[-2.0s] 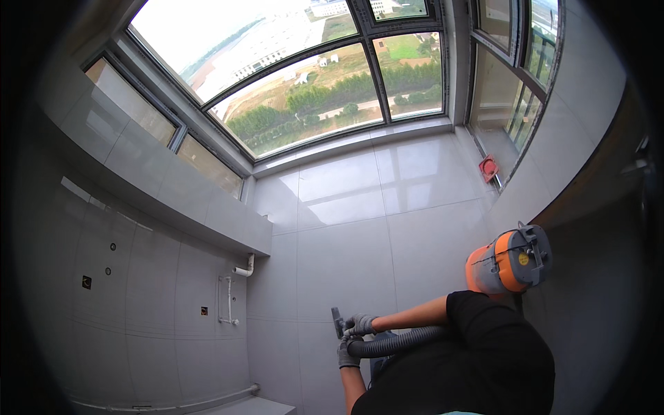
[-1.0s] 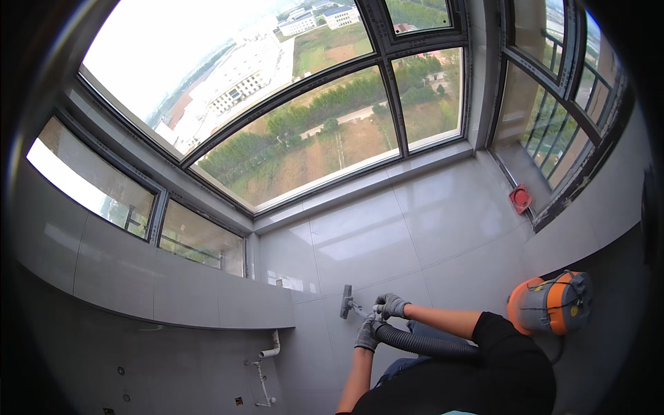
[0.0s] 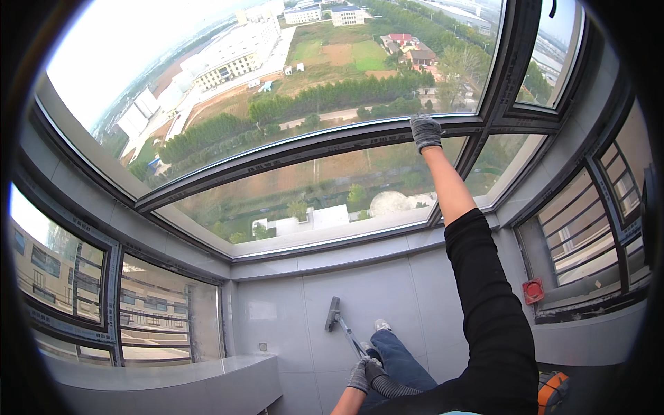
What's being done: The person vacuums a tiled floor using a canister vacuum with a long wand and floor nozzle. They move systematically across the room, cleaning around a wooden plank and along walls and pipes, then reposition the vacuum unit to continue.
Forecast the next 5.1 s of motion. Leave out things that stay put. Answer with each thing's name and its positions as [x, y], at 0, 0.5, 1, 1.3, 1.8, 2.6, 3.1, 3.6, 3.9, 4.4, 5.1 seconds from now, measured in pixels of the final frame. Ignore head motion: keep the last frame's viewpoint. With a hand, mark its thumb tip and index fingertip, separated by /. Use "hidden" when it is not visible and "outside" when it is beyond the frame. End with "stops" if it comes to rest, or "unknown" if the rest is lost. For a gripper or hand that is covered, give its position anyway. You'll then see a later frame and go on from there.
metal vacuum wand with floor nozzle and hose: [352, 336] [333, 342] [325, 381] outside outside hidden hidden hidden hidden hidden hidden
left hand: [369, 356]/[373, 359] [356, 353]/[360, 356] [363, 365]/[368, 364] [368, 411]/[371, 409] outside unknown
right hand: [414, 119]/[415, 122] [413, 121]/[413, 117] [388, 373]/[396, 382] outside outside outside unknown

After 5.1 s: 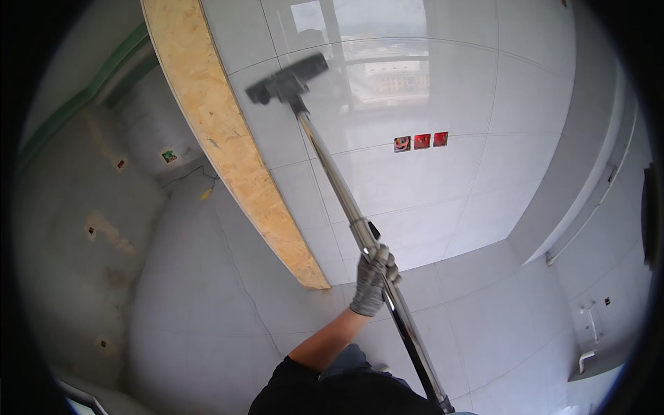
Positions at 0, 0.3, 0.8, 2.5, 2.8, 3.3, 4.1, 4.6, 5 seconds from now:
metal vacuum wand with floor nozzle and hose: [365, 234] [355, 190] outside hidden hidden [470, 3] [462, 134] [420, 235] [401, 279]
left hand: [387, 248]/[386, 254] [375, 210]/[376, 211] outside unknown
right hand: [428, 390]/[414, 389] [430, 379]/[408, 380] [523, 264]/[408, 282] [601, 297]/[582, 192] unknown

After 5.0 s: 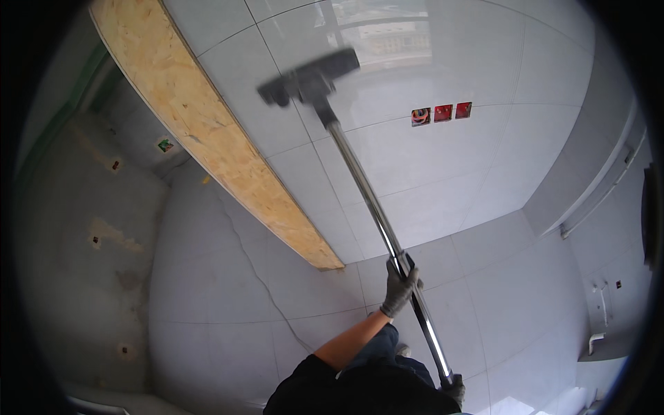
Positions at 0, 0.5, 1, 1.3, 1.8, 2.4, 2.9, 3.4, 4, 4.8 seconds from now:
metal vacuum wand with floor nozzle and hose: [402, 264] [354, 205] [411, 305] [430, 217] [473, 239] hidden hidden hidden hidden [546, 205]
left hand: [417, 269]/[402, 254] [380, 213]/[360, 206] [425, 304]/[413, 299] [454, 230]/[438, 215] [508, 241]/[503, 242] unknown
right hand: [440, 385]/[451, 378] [422, 355]/[435, 341] [444, 409]/[457, 401] [427, 364]/[438, 354] [475, 379]/[493, 374] [575, 220]/[588, 162] [594, 238]/[599, 200] [611, 241]/[613, 205] unknown

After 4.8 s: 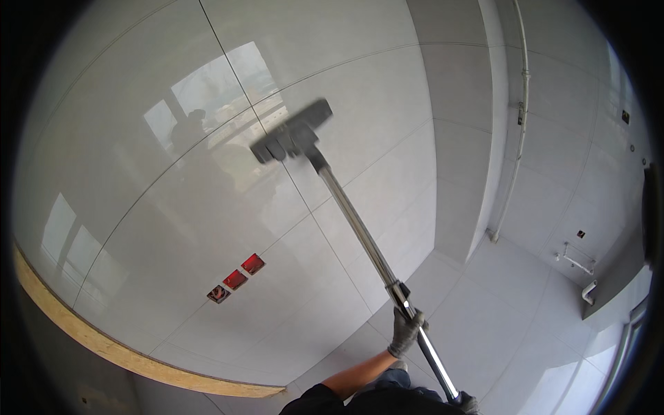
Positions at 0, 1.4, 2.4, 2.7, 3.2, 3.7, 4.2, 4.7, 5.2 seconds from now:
metal vacuum wand with floor nozzle and hose: [399, 296] [349, 337] [377, 176] [409, 280] outside [405, 103] outside outside [446, 36]
left hand: [422, 311]/[411, 301] [369, 330]/[362, 331] [406, 191]/[395, 192] [434, 266]/[418, 258] outside [425, 95]/[416, 94] outside outside [458, 44]/[452, 46]
right hand: [442, 399]/[453, 393] [448, 390]/[449, 387] [444, 336]/[450, 328] [459, 360]/[466, 353] [463, 126]/[474, 120] [456, 275]/[465, 253] [463, 45]/[468, 26] [461, 51]/[466, 35] [494, 177]/[495, 154]

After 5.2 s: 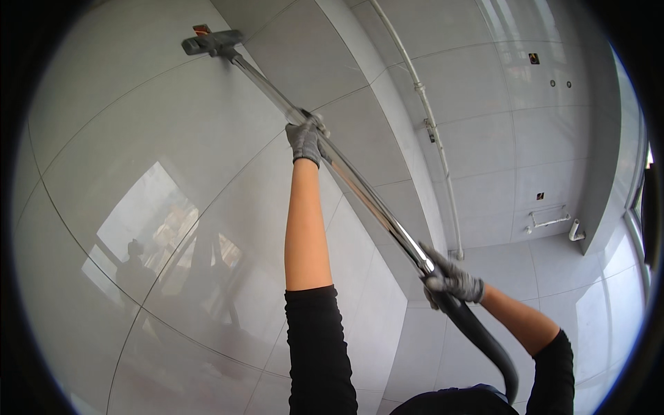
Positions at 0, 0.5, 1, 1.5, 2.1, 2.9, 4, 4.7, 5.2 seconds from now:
metal vacuum wand with floor nozzle and hose: [300, 119] [388, 270] [376, 262] [399, 287] [414, 331] [411, 367] outside [418, 337] outside
left hand: [323, 115]/[317, 120] [401, 257]/[386, 259] [361, 225]/[361, 239] [383, 250]/[378, 258] [401, 293]/[398, 302] [403, 337]/[401, 345] [407, 412]/[403, 414] [422, 337]/[420, 339] outside
right hand: [429, 285]/[421, 243] [472, 378]/[474, 352] [467, 378]/[470, 362] [465, 377]/[468, 374] outside outside outside [428, 400]/[427, 401] outside

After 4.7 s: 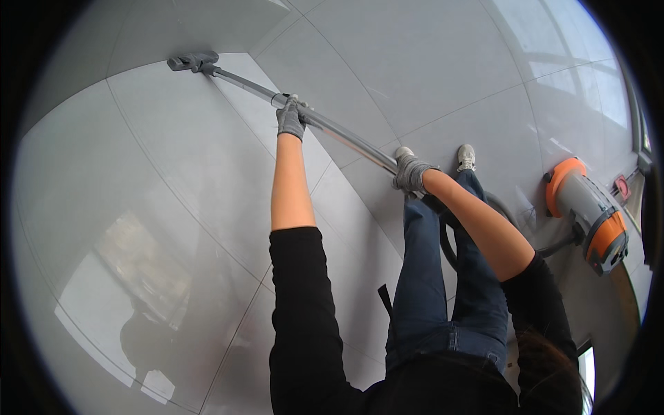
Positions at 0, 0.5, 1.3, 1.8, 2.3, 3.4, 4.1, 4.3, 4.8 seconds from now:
metal vacuum wand with floor nozzle and hose: [286, 104] [419, 237] [418, 237] [404, 207] [454, 310] [441, 300] [460, 329] [478, 342] [467, 328]
left hand: [295, 94]/[297, 98] [434, 231]/[432, 234] [412, 209]/[413, 216] [408, 192]/[408, 195] [460, 285]/[459, 288] [453, 281]/[446, 281] [430, 319]/[432, 322] [444, 338]/[446, 342] [439, 311]/[440, 311]
right hand: [394, 183]/[395, 184] [517, 300]/[514, 287] [505, 312]/[505, 298] [489, 287]/[482, 256] [540, 366]/[537, 338] [536, 328]/[531, 309] [520, 349]/[517, 332] [532, 348]/[530, 339] [518, 351]/[519, 343]

